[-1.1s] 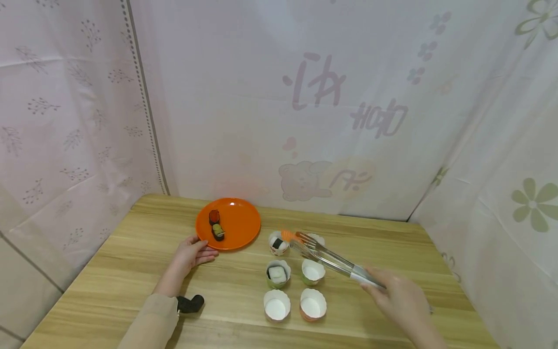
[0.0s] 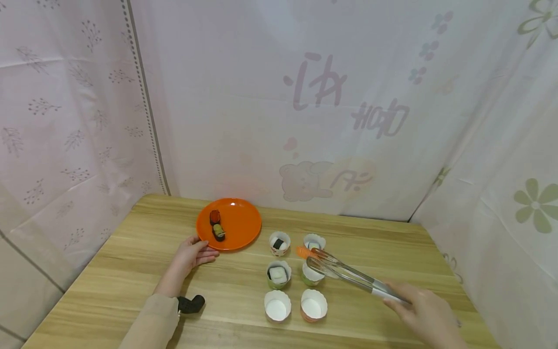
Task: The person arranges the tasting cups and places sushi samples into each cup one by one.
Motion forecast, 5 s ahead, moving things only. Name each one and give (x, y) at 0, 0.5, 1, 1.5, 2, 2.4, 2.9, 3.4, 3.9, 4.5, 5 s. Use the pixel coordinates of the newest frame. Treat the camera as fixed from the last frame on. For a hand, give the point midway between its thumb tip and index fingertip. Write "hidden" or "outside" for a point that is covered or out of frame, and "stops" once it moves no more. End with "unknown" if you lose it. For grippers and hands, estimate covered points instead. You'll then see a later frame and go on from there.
metal tongs with white grips: (378, 288) (382, 292) (383, 292) (382, 291) (386, 290) (386, 289) (382, 287) (377, 282) (368, 274) (359, 262) (349, 256)
salmon nigiri sushi: (309, 254) (312, 258) (312, 261) (309, 267) stops
right hand: (392, 292) (396, 295) (397, 296) (396, 296) (400, 296) (402, 294) (397, 291) (390, 285) (380, 275) (370, 264) (361, 256)

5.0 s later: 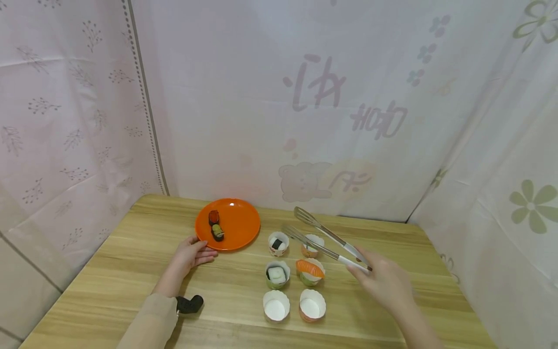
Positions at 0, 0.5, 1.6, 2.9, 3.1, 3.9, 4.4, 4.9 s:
metal tongs with white grips: (348, 256) (332, 249) (301, 244) (272, 245) (271, 245) (266, 246) (264, 247) (261, 247)
right hand: (360, 256) (343, 250) (312, 244) (284, 245) (282, 245) (278, 250) (276, 254) (274, 253)

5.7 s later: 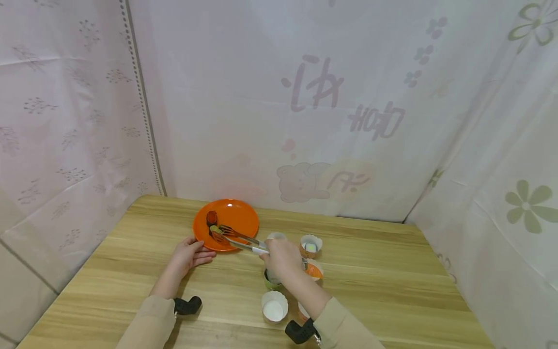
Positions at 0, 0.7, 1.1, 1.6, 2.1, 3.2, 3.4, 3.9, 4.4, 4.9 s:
metal tongs with white grips: (259, 247) (258, 247) (258, 248) (259, 247) (263, 246) (278, 250) (282, 251) (294, 255) (306, 259) (317, 266)
yellow-green topped seaweed sushi: (215, 233) (215, 232) (215, 233) (213, 233) (215, 230) (225, 230) (228, 230) (236, 232) (243, 234) (247, 245)
right hand: (272, 252) (271, 250) (271, 251) (272, 250) (275, 250) (292, 253) (297, 254) (308, 258) (321, 263) (333, 270)

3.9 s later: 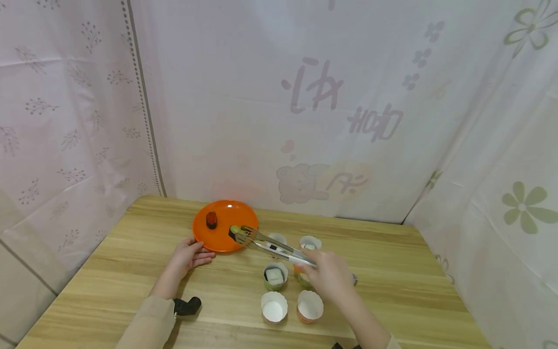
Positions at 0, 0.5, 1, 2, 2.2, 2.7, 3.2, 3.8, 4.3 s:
metal tongs with white grips: (294, 256) (305, 260) (316, 267) (339, 278) (342, 280) (348, 287) (352, 298) (353, 306) (353, 309)
yellow-green topped seaweed sushi: (235, 233) (243, 235) (247, 246) (264, 257) (266, 259) (269, 270) (272, 283) (272, 296) (273, 302)
right hand: (307, 259) (320, 264) (332, 271) (354, 281) (358, 283) (364, 291) (369, 300) (369, 308) (369, 311)

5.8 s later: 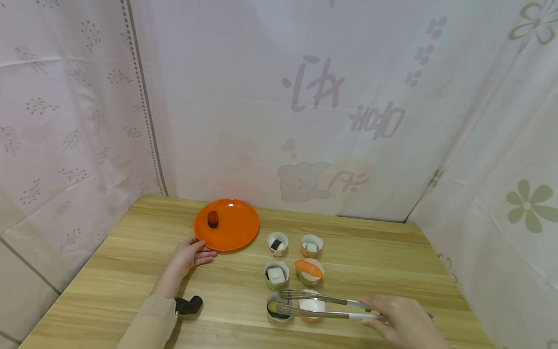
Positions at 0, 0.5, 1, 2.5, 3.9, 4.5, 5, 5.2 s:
metal tongs with white grips: (353, 309) (352, 307) (348, 300) (333, 259) (306, 239) (290, 237) (281, 237) (277, 235)
right hand: (369, 311) (367, 309) (363, 302) (346, 262) (318, 240) (302, 237) (293, 239) (290, 237)

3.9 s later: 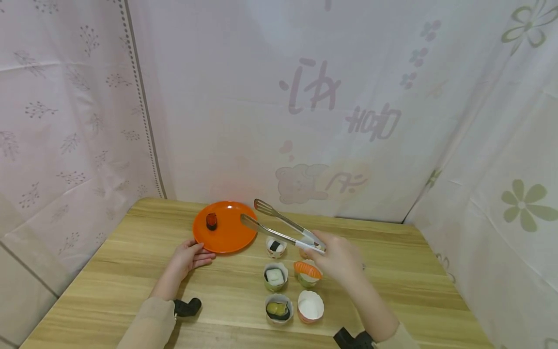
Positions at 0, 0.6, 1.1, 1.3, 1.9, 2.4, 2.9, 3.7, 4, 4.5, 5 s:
metal tongs with white grips: (304, 240) (288, 238) (279, 238) (275, 237) (269, 237) (260, 238) (253, 237) (245, 240) stops
right hand: (316, 241) (301, 238) (292, 240) (288, 238) (280, 242) (270, 242) (264, 244) (258, 249) stops

